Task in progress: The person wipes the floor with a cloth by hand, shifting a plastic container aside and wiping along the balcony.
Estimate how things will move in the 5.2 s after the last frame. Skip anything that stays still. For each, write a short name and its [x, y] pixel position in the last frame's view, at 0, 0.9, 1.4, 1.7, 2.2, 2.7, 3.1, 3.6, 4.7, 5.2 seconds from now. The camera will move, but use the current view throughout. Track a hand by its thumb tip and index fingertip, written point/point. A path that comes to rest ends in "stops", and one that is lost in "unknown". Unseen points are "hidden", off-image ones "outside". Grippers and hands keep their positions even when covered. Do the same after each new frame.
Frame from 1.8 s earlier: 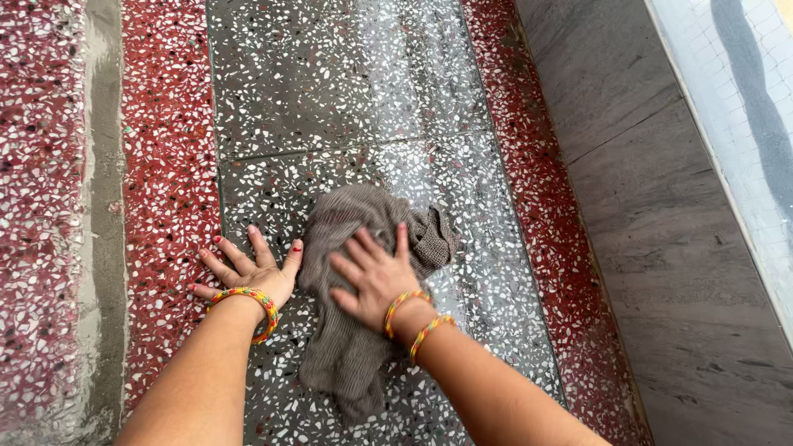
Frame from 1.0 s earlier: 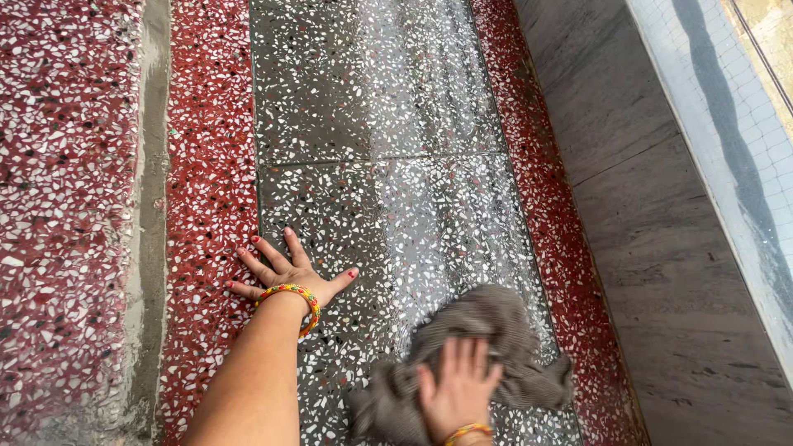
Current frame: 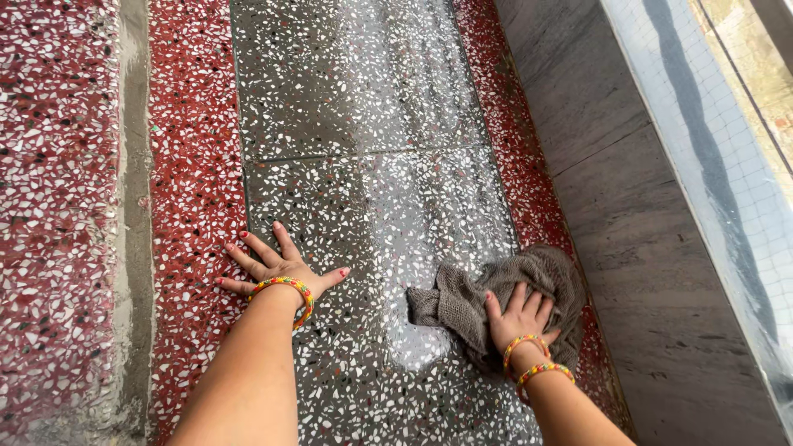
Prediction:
grey-brown knitted cloth: [508, 304] [442, 398] [531, 353] [530, 442] [450, 340] [563, 400] [472, 357] [648, 287] [669, 285] outside
left hand: [348, 275]/[275, 222] [336, 269]/[282, 211] [381, 298]/[336, 233] [386, 303]/[339, 235] [383, 285]/[345, 238] [390, 303]/[348, 241] [394, 302]/[351, 235] [392, 301]/[351, 232] [404, 302]/[363, 234] [405, 301]/[366, 237]
right hand: [488, 294]/[524, 283] [404, 413]/[436, 357] [518, 352]/[553, 329] [499, 438]/[540, 423] [431, 352]/[445, 308] [548, 404]/[580, 385] [459, 378]/[437, 352] [691, 333]/[666, 302] [720, 343]/[712, 332] outside

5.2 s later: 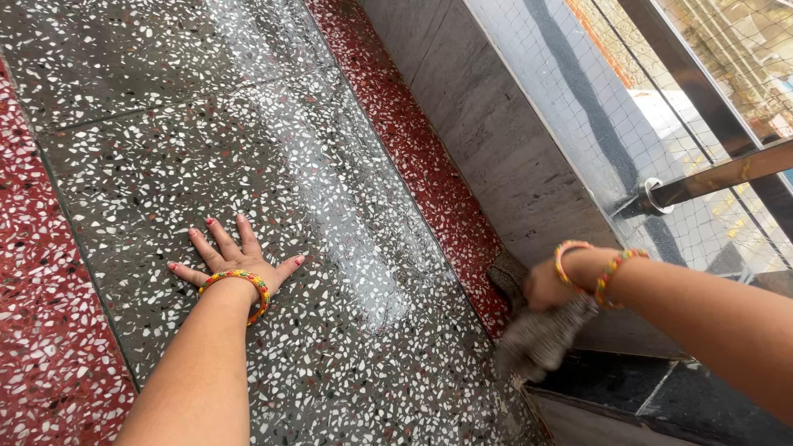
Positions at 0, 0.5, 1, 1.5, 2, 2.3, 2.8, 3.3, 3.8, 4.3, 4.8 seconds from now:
grey-brown knitted cloth: [535, 325] [432, 220] [484, 263] [479, 262] [479, 244] [467, 254] [440, 260] [395, 255] [284, 379] [273, 434] [240, 443]
left hand: [302, 260]/[242, 217] [304, 262]/[245, 217] [305, 261]/[245, 214] [311, 265]/[248, 225] [294, 243]/[234, 203] [321, 252]/[285, 207] [316, 314]/[299, 246] [236, 400]/[182, 330] [198, 417]/[159, 396] [237, 398]/[258, 383] outside
right hand: [559, 304]/[552, 303] [410, 212]/[399, 170] [493, 308]/[503, 276] [479, 312]/[482, 266] [496, 294]/[480, 253] [492, 306]/[464, 259] [453, 309]/[438, 261] [417, 314]/[368, 269] outside outside/[214, 431] [279, 334]/[262, 289]

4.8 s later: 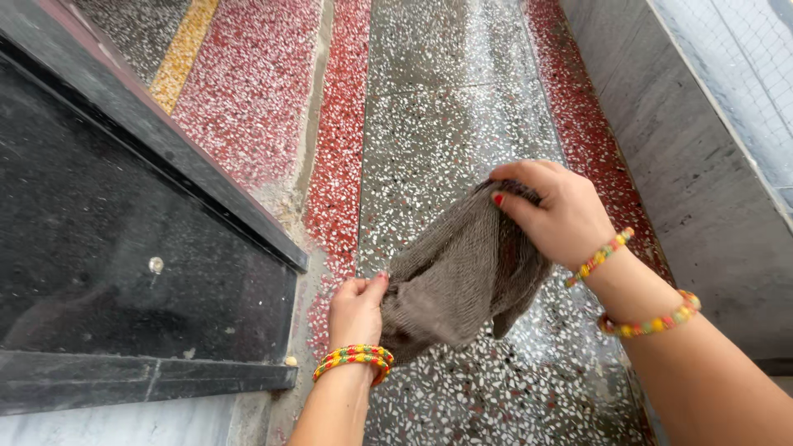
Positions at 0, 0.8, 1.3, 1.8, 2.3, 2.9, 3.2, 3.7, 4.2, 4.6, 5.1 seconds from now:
grey-brown knitted cloth: [465, 273] [458, 263] [433, 265] [378, 299] [445, 294] [476, 276] [477, 256] [411, 258] [374, 343] [558, 250] [470, 343]
left hand: [381, 269]/[382, 285] [369, 355]/[350, 306] [390, 384]/[351, 316] [339, 354]/[333, 345] [275, 320]/[262, 316] [254, 346]/[249, 346] [256, 318]/[251, 324] [309, 230]/[300, 236] [314, 234]/[308, 237] [352, 263]/[352, 258] [385, 264]/[380, 257]
right hand: [504, 201]/[501, 178] [478, 181]/[486, 184] [417, 268]/[411, 233] [337, 346]/[325, 314] [425, 289]/[423, 260] [450, 275]/[458, 246] [449, 257]/[458, 227] [375, 298]/[369, 261] [378, 373]/[356, 350] [544, 252]/[558, 224] [446, 400]/[426, 368]

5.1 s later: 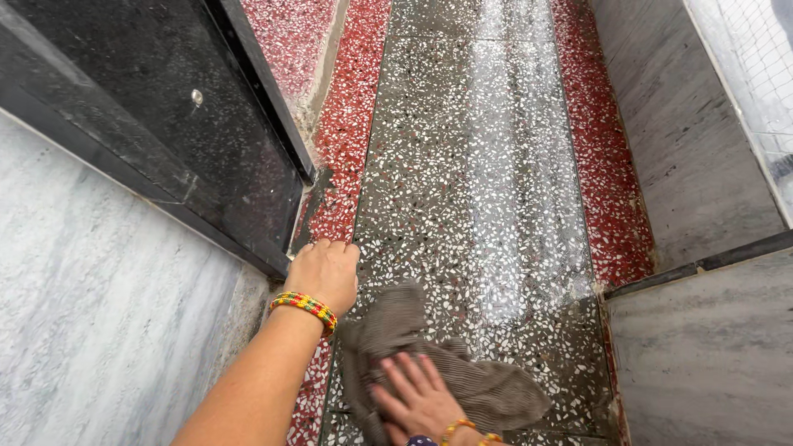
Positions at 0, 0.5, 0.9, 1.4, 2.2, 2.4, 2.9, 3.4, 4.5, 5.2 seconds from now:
grey-brown knitted cloth: [428, 369] [403, 258] [552, 218] [494, 251] [415, 348] [403, 353] [445, 254] [574, 253] [559, 316] [464, 348]
left hand: [349, 272]/[346, 262] [319, 280]/[313, 273] [295, 275]/[290, 266] [315, 251]/[312, 233] [365, 210]/[365, 201] [356, 234]/[354, 215] [376, 268]/[334, 255] [405, 304]/[342, 259] [409, 286]/[351, 245] [360, 292]/[334, 275]
right hand: [389, 425]/[374, 388] [394, 250]/[392, 222] [550, 213]/[576, 196] [468, 255]/[484, 228] [397, 421]/[367, 406] [387, 426]/[359, 405] [424, 257]/[434, 224] [554, 251]/[586, 227] [519, 319]/[559, 290] [424, 398]/[431, 347]

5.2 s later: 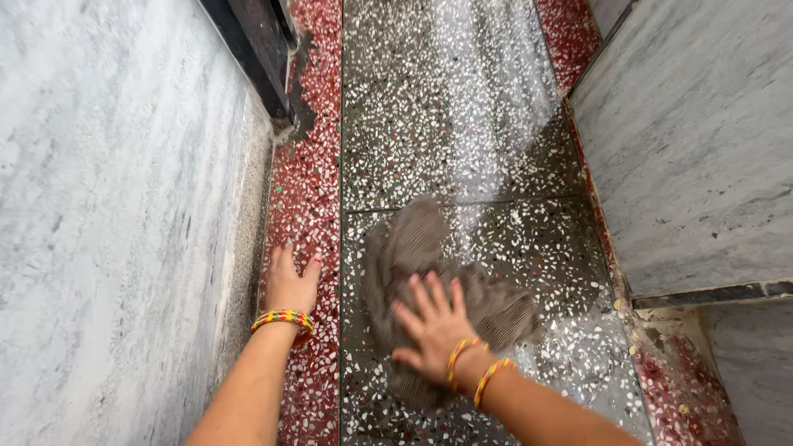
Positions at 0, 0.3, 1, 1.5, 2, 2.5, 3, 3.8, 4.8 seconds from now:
grey-brown knitted cloth: [434, 300] [382, 380] [475, 254] [389, 207] [500, 214] [443, 316] [402, 267] [459, 201] [307, 187]
left hand: [317, 258]/[286, 244] [326, 253]/[289, 239] [349, 266]/[290, 251] [341, 253]/[293, 248] [343, 254]/[291, 247] [351, 262]/[305, 247] [373, 247]/[390, 261] [382, 288]/[362, 278] [293, 306]/[264, 258]
right hand: [397, 356]/[399, 304] [384, 438]/[356, 420] [441, 245]/[460, 214] [373, 209]/[377, 179] [488, 195]/[515, 188] [440, 296]/[472, 321] [400, 207]/[403, 219] [496, 189]/[494, 179] [296, 219]/[315, 173]

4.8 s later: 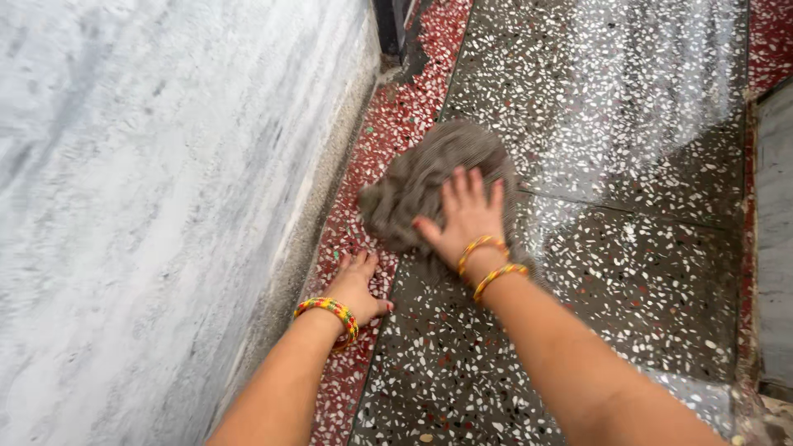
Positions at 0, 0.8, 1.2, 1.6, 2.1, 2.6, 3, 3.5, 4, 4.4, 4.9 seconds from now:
grey-brown knitted cloth: [440, 192] [442, 234] [640, 232] [449, 329] [439, 335] [576, 260] [563, 248] [499, 291] [510, 337] [587, 299] [727, 410]
left hand: [392, 308]/[374, 250] [324, 298]/[322, 277] [341, 302]/[338, 281] [370, 285]/[363, 264] [347, 311]/[324, 289] [407, 311]/[333, 259] [428, 304]/[348, 273] [424, 287]/[357, 274] [435, 302]/[360, 277] [446, 324]/[362, 275] [443, 316]/[354, 273]
right hand: [420, 222]/[450, 180] [448, 239]/[461, 206] [625, 235]/[660, 215] [451, 377]/[456, 332] [481, 320]/[471, 283] [572, 283]/[603, 247] [513, 229]/[566, 204] [458, 329]/[476, 280] [486, 378]/[498, 327] [567, 317]/[588, 282] [701, 368]/[758, 398]

